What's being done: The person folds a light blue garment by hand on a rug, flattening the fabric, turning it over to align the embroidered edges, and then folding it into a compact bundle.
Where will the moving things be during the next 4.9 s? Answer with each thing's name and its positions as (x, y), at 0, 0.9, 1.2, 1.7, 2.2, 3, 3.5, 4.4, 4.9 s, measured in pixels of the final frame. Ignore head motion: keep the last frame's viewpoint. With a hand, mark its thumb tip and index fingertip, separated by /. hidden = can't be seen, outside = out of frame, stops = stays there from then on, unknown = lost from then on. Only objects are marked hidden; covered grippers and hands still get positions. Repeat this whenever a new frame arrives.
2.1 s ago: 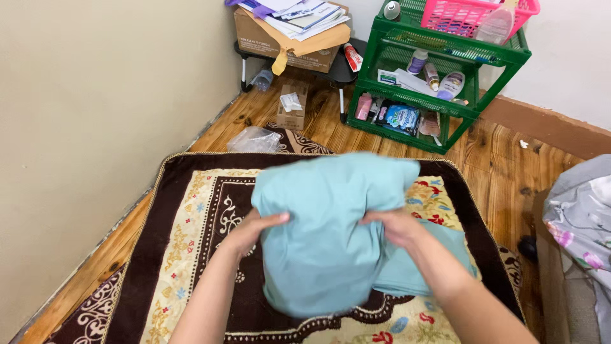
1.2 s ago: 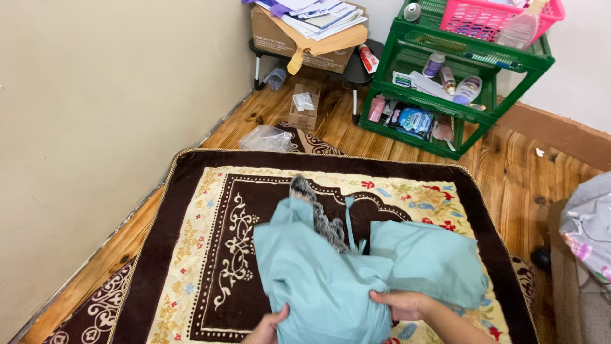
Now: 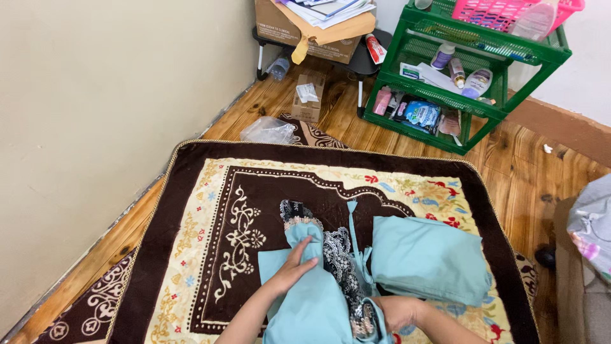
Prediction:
light blue garment with lace trim: (317, 296) (325, 288) (325, 291) (322, 295) (325, 297) (324, 311) (329, 316) (319, 265) (317, 268)
left hand: (315, 261)/(310, 242) (273, 241)/(262, 233) (297, 258)/(282, 251) (264, 254)/(252, 261) (284, 259)/(282, 262) (297, 268)/(283, 278) (320, 297)/(300, 283) (288, 270)/(261, 252) (307, 240)/(293, 218)
right hand: (379, 342)/(355, 320) (367, 259)/(374, 249) (347, 262)/(349, 236) (354, 234)/(368, 222) (340, 252)/(338, 263) (327, 264)/(335, 275) (340, 248)/(347, 248) (335, 253)/(344, 220) (319, 267)/(329, 219)

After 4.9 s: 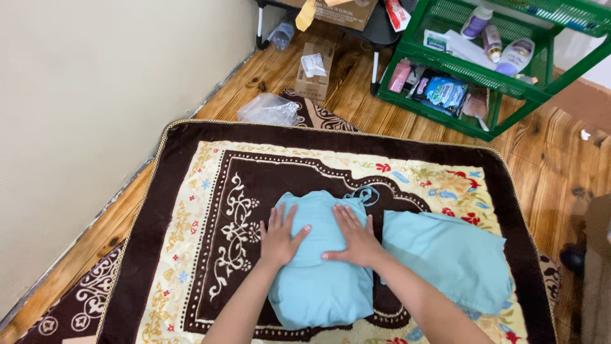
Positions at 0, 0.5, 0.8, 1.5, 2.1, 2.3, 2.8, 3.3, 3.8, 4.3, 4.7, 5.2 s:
light blue garment with lace trim: (321, 260) (320, 266) (319, 267) (316, 266) (318, 269) (331, 265) (380, 219) (412, 251) (427, 263) (424, 263) (394, 245) (381, 246)
left hand: (311, 231)/(297, 205) (290, 201)/(283, 203) (278, 197)/(271, 200) (325, 273)/(307, 236) (299, 248)/(271, 258) (310, 254)/(310, 262) (361, 235)/(377, 226) (423, 312)/(415, 303) (406, 275)/(379, 217) (402, 242)/(357, 216) (366, 235)/(361, 233) (351, 236)/(320, 220)
right hand: (324, 259)/(336, 208) (353, 210)/(358, 210) (355, 203)/(365, 208) (326, 268)/(359, 235) (339, 268)/(335, 267) (356, 260)/(348, 255) (472, 257)/(424, 233) (469, 261)/(463, 259) (472, 273)/(470, 267) (465, 258)/(467, 265) (447, 232)/(427, 232) (424, 222)/(451, 214)

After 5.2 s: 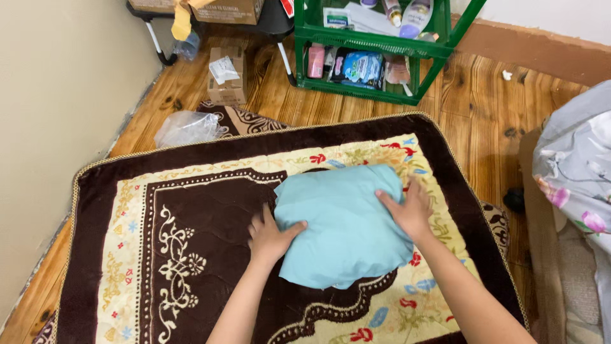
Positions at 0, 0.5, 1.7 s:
left hand: (310, 223)/(282, 215) (332, 226)/(330, 201) (351, 283)/(326, 218)
right hand: (376, 192)/(402, 177) (333, 221)/(337, 189) (348, 271)/(359, 207)

